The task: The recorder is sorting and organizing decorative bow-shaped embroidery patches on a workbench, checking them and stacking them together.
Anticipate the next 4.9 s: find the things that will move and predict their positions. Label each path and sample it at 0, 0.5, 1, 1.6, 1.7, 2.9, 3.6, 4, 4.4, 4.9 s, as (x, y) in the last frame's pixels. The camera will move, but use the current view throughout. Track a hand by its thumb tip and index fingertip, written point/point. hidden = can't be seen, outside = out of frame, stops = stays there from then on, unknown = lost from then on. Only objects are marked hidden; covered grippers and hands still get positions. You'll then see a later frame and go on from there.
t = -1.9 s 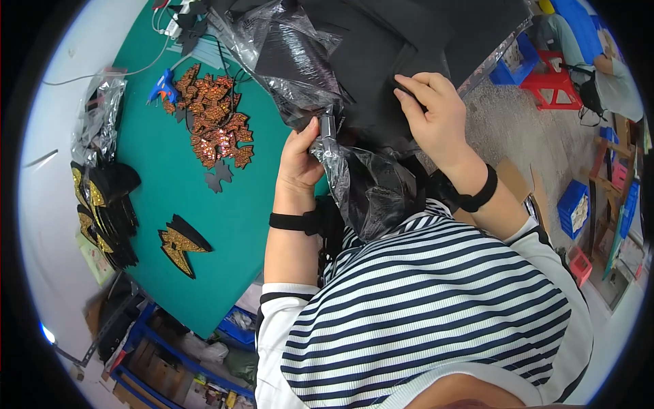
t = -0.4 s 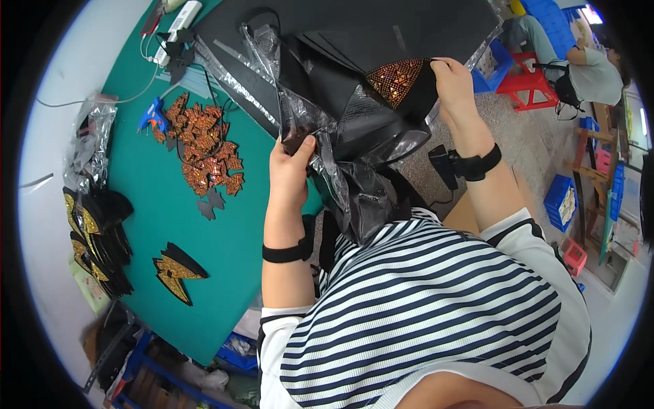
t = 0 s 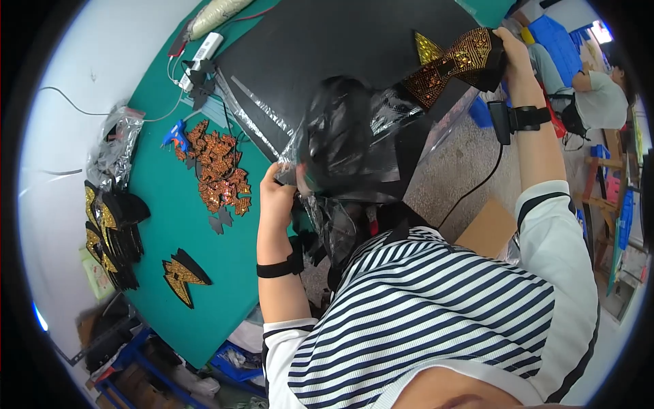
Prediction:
crumpled black offcut with clear film: (337, 158) (290, 183) (299, 165) (318, 166) (319, 164) (309, 222) (269, 404) hidden hidden hidden
stack of large rhinestone bow patches: (450, 64) (559, 16) (474, 11) (422, 37) (419, 38) (378, 19) (201, 58) (164, 249) (186, 268) (185, 277)
left hand: (296, 181)/(293, 163) (261, 217)/(252, 207) (285, 200)/(272, 193) (322, 195)/(289, 191) (320, 194)/(284, 188) (331, 255)/(302, 243) (261, 395)/(267, 400) (193, 338)/(188, 298) (156, 322)/(145, 283) (156, 297)/(154, 278)
right hand: (492, 30)/(488, 31) (562, 22)/(566, 15) outside outside outside outside (172, 143)/(174, 137) (114, 253)/(112, 248) (183, 237)/(180, 235) (186, 244)/(185, 237)

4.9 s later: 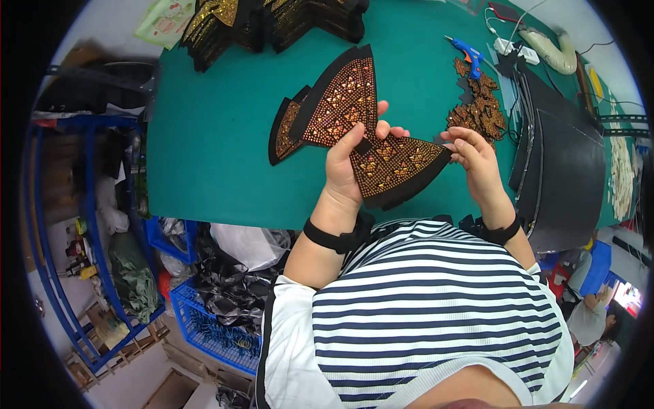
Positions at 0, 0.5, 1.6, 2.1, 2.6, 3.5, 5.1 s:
stack of large rhinestone bow patches: (365, 141) (413, 162) outside outside stops
stack of large rhinestone bow patches: (287, 127) (287, 127) (287, 127) (287, 127) (326, 114) (319, 108) (272, 93)
left hand: (359, 124)/(389, 107) (401, 204)/(415, 180) outside outside (306, 152)/(322, 109) (300, 135)/(302, 111) (266, 121)/(260, 75)
right hand: (459, 141)/(451, 130) (437, 154)/(432, 110) (419, 20)/(409, 7) (432, 127)/(427, 124) (420, 170)/(417, 169) (421, 165)/(419, 165) (425, 163)/(422, 164)

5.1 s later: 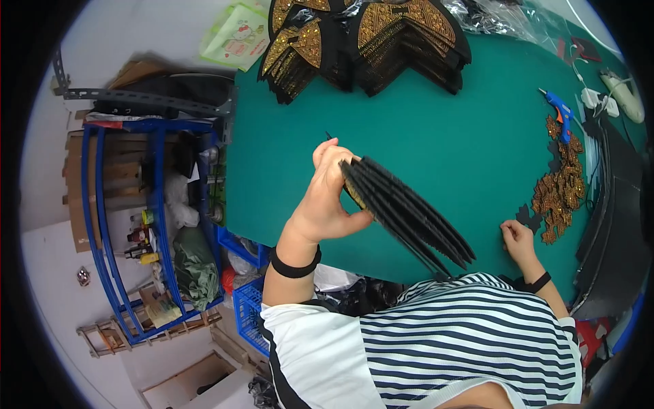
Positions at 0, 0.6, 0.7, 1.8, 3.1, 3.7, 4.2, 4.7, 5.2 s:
stack of large rhinestone bow patches: (383, 199) (275, 64) (273, 58) (307, 42) (348, 28) stops
black pre-cut sheet with film backing: (618, 220) (618, 220) (618, 220) (618, 220) (618, 220) (605, 245) (604, 254) (610, 246) (609, 227)
left hand: (369, 206)/(367, 167) (269, 86)/(262, 53) (269, 78)/(262, 47) (290, 60)/(296, 20) (554, 397)/(554, 393) (576, 311)/(573, 313) (585, 327)/(583, 328) (584, 326)/(586, 316) (592, 274)/(593, 255)
right hand: (505, 228)/(503, 228) (504, 231)/(502, 232) (504, 232)/(503, 234) (502, 232)/(500, 233) (568, 322)/(566, 320) (578, 321)/(573, 318) (588, 332)/(586, 329) (584, 329)/(580, 328) (582, 320)/(576, 317)

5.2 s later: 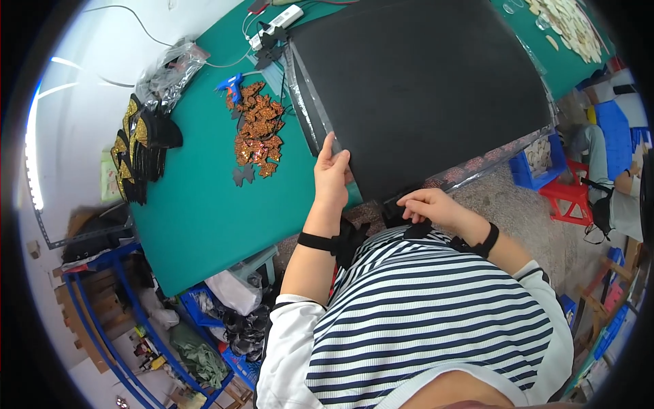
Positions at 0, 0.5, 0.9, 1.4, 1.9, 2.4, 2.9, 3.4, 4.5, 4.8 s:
black pre-cut sheet with film backing: (419, 87) (418, 81) (421, 85) (422, 89) (421, 91) (420, 93) (419, 94) (418, 101) (422, 93) (425, 92)
bunch of small rhinestone bow patches: hidden hidden (405, 178) (402, 166) (451, 112) (415, 169) (422, 159) (482, 129) (439, 150) (495, 84)
left hand: (347, 153)/(338, 137) (384, 189)/(387, 183) (383, 183)/(381, 177) (380, 188)/(375, 185) (371, 176)/(370, 168) (391, 170)/(390, 171) (394, 168)/(390, 167) (372, 190)/(394, 166) (435, 167)/(431, 159) (420, 172)/(419, 164)
right hand: (409, 201)/(402, 204) (425, 182)/(421, 171) (405, 187)/(404, 169) (413, 159)/(411, 161) (467, 117)/(467, 114) (427, 166)/(427, 160) (431, 153)/(432, 150) (496, 131)/(493, 128) (452, 159)/(451, 150) (506, 85)/(499, 85)

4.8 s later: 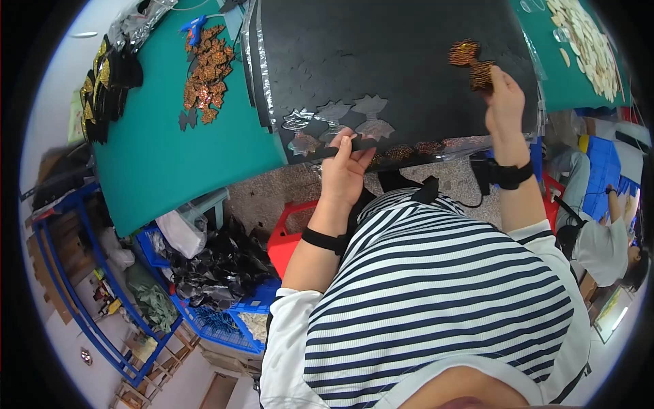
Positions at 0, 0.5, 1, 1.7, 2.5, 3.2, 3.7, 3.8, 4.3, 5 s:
black pre-cut sheet with film backing: (393, 56) (406, 58) (399, 58) (408, 51) (419, 50) (415, 53) (423, 48) (423, 44) (419, 44) (423, 49)
bunch of small rhinestone bow patches: (473, 64) (416, 111) (467, 76) (417, 100) (446, 117) (550, 80) (473, 106) (473, 106) (477, 98) (513, 110)
left hand: (352, 139)/(356, 131) (397, 134)/(395, 122) (387, 136)/(384, 125) (393, 130)/(390, 120) (426, 124)/(421, 109) (428, 127)/(430, 115) (448, 115)/(446, 104) (447, 113)/(445, 103) (452, 112)/(454, 104) (470, 123)/(463, 113)
right hand: (486, 68)/(478, 67) (434, 114)/(438, 105) (478, 80)/(475, 79) (427, 103)/(429, 107) (448, 116)/(453, 103) (566, 89)/(558, 86) (479, 114)/(485, 104) (474, 117)/(484, 104) (485, 98)/(487, 97) (518, 115)/(526, 106)

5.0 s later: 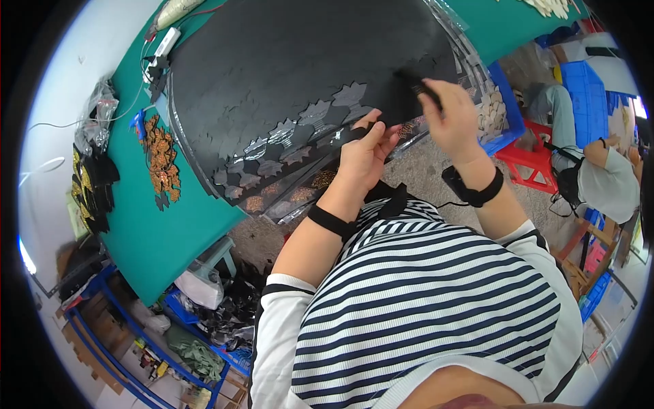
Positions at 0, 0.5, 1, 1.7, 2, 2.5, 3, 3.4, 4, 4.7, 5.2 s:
black pre-cut sheet with film backing: (307, 72) (309, 63) (308, 71) (307, 63) (305, 68) (307, 62) (298, 62) (305, 70) (303, 56) stops
bunch of small rhinestone bow patches: (419, 90) (397, 92) (481, 64) (425, 84) (520, 58) (454, 89) (451, 85) (495, 66) (460, 62) (213, 153) (172, 192)
left hand: (382, 124)/(378, 113) (377, 112)/(374, 104) (408, 115)/(405, 106) (410, 102)/(408, 94) (408, 116)/(405, 103) (432, 106)/(430, 97) (434, 100)/(433, 94) (427, 103)/(427, 96) (411, 153)/(421, 149) (209, 165)/(217, 147) (161, 202)/(171, 179)
right hand: (427, 93)/(434, 77) (398, 99)/(403, 86) (491, 68)/(488, 66) (425, 93)/(431, 78) (528, 62)/(527, 59) (456, 95)/(467, 77) (445, 95)/(452, 77) (499, 70)/(502, 67) (482, 69)/(474, 59) (229, 134)/(228, 139) (199, 155)/(206, 158)

